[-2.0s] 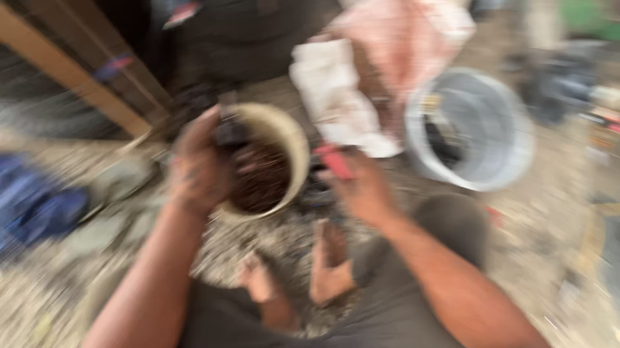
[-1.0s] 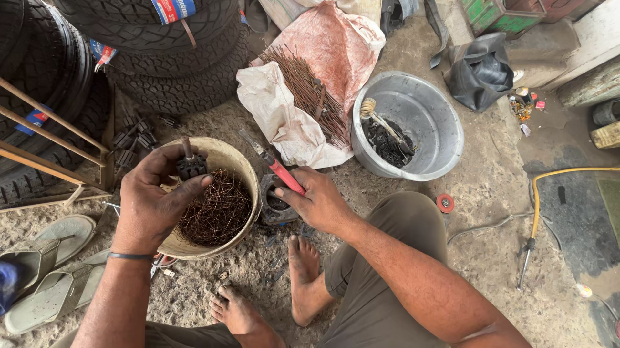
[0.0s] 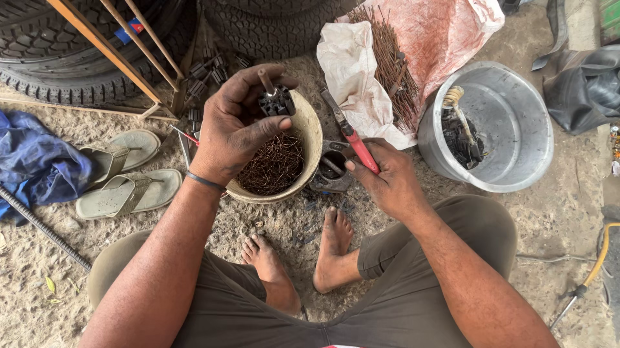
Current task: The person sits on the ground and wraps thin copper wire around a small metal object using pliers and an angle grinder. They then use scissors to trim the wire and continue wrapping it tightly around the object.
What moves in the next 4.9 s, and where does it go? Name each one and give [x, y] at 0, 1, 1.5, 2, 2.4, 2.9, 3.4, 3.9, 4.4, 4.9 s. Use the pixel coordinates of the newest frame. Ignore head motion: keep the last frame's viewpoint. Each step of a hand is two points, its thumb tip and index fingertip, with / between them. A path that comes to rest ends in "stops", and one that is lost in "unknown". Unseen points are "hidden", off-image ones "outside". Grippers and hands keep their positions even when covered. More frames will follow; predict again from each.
small black motor armature with metal shaft: [275, 101] [276, 127] [314, 131] [343, 150] [311, 128] [284, 118] [284, 117] [280, 113] [282, 114] [265, 104]
red-handled pliers: [353, 138] [346, 156] [360, 121] [376, 114] [368, 134] [357, 146] [348, 152] [350, 151] [334, 149] [350, 124]
left hand: [289, 124]/[278, 70] [279, 93]/[281, 95] [321, 144]/[305, 119] [333, 161]/[338, 146] [319, 149]/[312, 111] [306, 142]/[285, 103] [309, 135]/[287, 104] [256, 94]/[286, 96] [292, 105]/[289, 95] [240, 80]/[270, 96]
right hand: [349, 166]/[354, 159] [338, 173]/[345, 160] [353, 149]/[344, 143] [362, 145]/[360, 127] [359, 163]/[363, 144] [353, 175]/[358, 152] [348, 181]/[351, 153] [348, 183]/[351, 155] [339, 184]/[342, 154] [348, 161]/[356, 138]

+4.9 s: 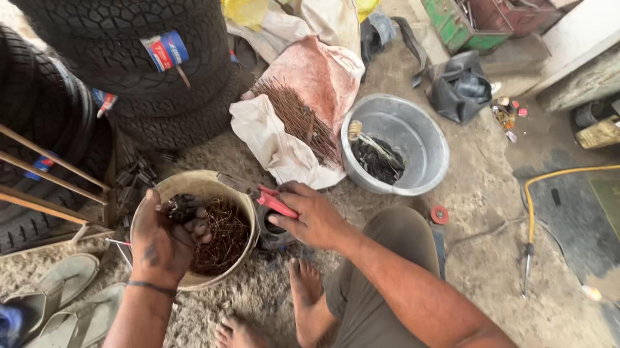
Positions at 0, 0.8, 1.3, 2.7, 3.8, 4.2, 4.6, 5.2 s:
small black motor armature with metal shaft: [182, 208] [149, 217] [160, 213] [186, 235] [168, 207] [178, 212] [177, 218] [197, 223]
red-handled pliers: [263, 197] [264, 210] [271, 214] [260, 243] [256, 241] [267, 225] [269, 220] [263, 227]
left hand: [151, 197]/[185, 199] [166, 215]/[145, 202] [146, 226]/[168, 195] [162, 227]/[202, 216] [145, 202]/[170, 196] [193, 224]/[171, 192] [207, 228]/[173, 203] [222, 229]/[193, 206]
right hand: [274, 229]/[274, 207] [275, 237]/[275, 214] [281, 241]/[277, 217] [273, 267]/[278, 270] [264, 269]/[264, 250] [274, 250]/[273, 229] [275, 248]/[272, 231] [270, 254]/[268, 231]

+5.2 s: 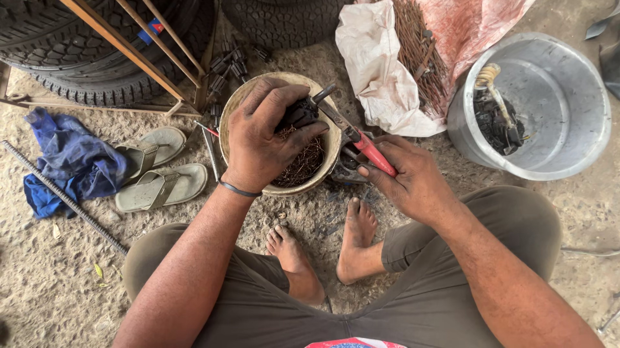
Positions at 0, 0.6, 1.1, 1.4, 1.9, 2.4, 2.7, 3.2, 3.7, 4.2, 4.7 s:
small black motor armature with metal shaft: [302, 112] [298, 110] [297, 107] [280, 97] [256, 91] [288, 114] [243, 79] [217, 78] [249, 94] [278, 99] [294, 102]
red-handled pliers: [361, 142] [358, 149] [362, 150] [353, 154] [366, 147] [405, 114] [397, 128] [401, 119] [482, 95] [343, 147] [380, 121]
thin copper wire strand: hidden hidden hidden [301, 115] [324, 97] [348, 79] hidden hidden hidden hidden hidden
left hand: [324, 128]/[305, 91] [326, 125]/[300, 90] [325, 128]/[294, 89] [282, 93]/[277, 81] [224, 80]/[260, 81] [306, 119]/[299, 100] [247, 78]/[242, 65] [188, 74]/[211, 61] [241, 81]/[248, 77] [268, 89]/[279, 80] [283, 97]/[291, 82]
right hand: [360, 173]/[364, 149] [358, 178]/[366, 168] [361, 181]/[371, 174] [357, 185]/[363, 168] [364, 177]/[372, 165] [391, 146]/[405, 147] [380, 154]/[398, 152] [392, 149]/[404, 139] [454, 111]/[457, 127] [346, 176]/[353, 173] [368, 151]/[370, 141]

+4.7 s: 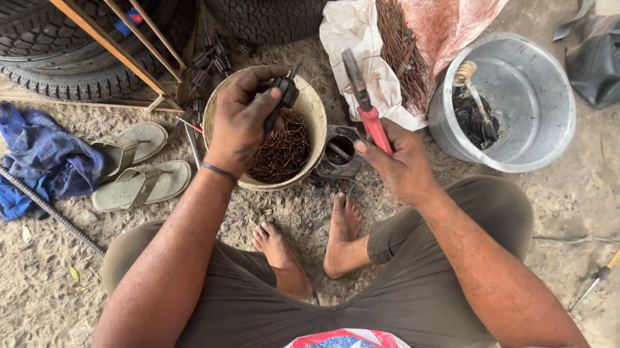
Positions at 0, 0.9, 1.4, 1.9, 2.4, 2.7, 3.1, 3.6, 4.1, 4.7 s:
small black motor armature with metal shaft: [282, 94] [270, 99] [204, 87] [238, 89] [218, 70] [150, 88] [124, 90] [230, 86] [290, 113] [261, 111]
red-handled pliers: [368, 113] [396, 119] [341, 149] [445, 82] [455, 112] [401, 151] [494, 96] [349, 144] [328, 162] [358, 139]
left hand: [271, 88]/[279, 73] [280, 106]/[267, 90] [186, 56]/[194, 59] [242, 84]/[256, 79] [219, 67]/[212, 59] [113, 77]/[141, 77] [103, 62]/[123, 68] [234, 62]/[237, 66] [308, 128]/[301, 103] [268, 125]/[263, 105]
right hand: [356, 142]/[358, 133] [380, 153]/[388, 152] [340, 179]/[341, 154] [417, 113]/[427, 119] [433, 144]/[438, 121] [402, 169]/[408, 147] [476, 95]/[485, 81] [350, 172]/[360, 161] [347, 187]/[345, 164] [373, 168]/[377, 149]

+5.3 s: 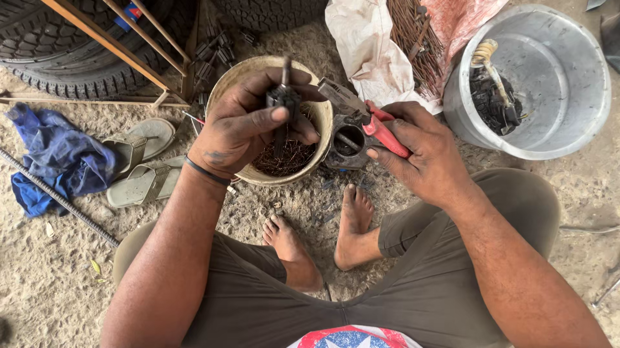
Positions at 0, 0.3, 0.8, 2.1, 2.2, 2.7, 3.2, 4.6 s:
small black motor armature with metal shaft: [283, 101] [294, 109] [298, 103] [268, 76] [275, 88] [297, 121] [231, 71] [238, 80]
red-handled pliers: [371, 123] [368, 126] [361, 128] [375, 126] [370, 131] [404, 102] [361, 118] [430, 78]
thin copper wire strand: hidden hidden hidden [316, 86] [319, 85] [334, 80] hidden hidden
left hand: [284, 113]/[300, 79] [296, 127]/[315, 83] [321, 123]/[314, 74] [240, 63]/[280, 62] [255, 62]/[288, 69] [300, 117]/[286, 115] [216, 45]/[222, 51] [244, 77]/[247, 67]
right hand: [368, 156]/[374, 124] [366, 157]/[369, 127] [367, 162]/[379, 143] [369, 152]/[374, 127] [367, 157]/[370, 128] [392, 130]/[400, 105] [363, 145]/[373, 132] [410, 107]/[429, 113]

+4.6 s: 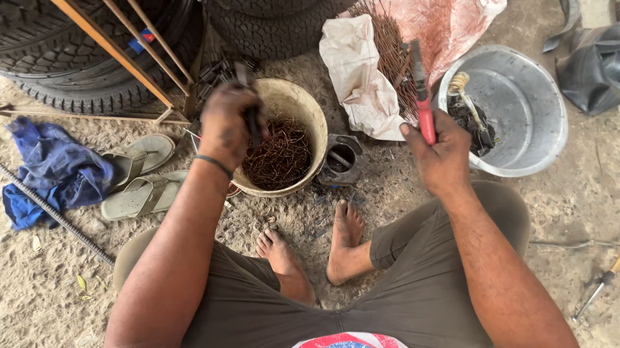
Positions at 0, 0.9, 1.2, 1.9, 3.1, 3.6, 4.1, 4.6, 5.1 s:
small black motor armature with metal shaft: [247, 99] [243, 92] [236, 88] [182, 87] [213, 90] [182, 75] [270, 111] [264, 125] [277, 101]
red-handled pliers: [422, 102] [454, 95] [471, 87] [468, 93] [528, 78] [525, 81] [328, 160] [340, 146] [373, 126]
left hand: [253, 96]/[256, 87] [219, 72]/[262, 58] [205, 72]/[247, 59] [156, 61]/[165, 65] [222, 84]/[218, 73] [204, 76]/[191, 65] [280, 128]/[274, 110] [266, 136]/[261, 120] [294, 121]/[285, 79]
right hand: [404, 127]/[422, 133] [431, 121]/[442, 128] [448, 113]/[458, 124] [446, 121]/[460, 128] [493, 101]/[501, 103] [490, 109]/[499, 114] [338, 184]/[340, 165] [350, 174]/[354, 156] [372, 153]/[382, 147]

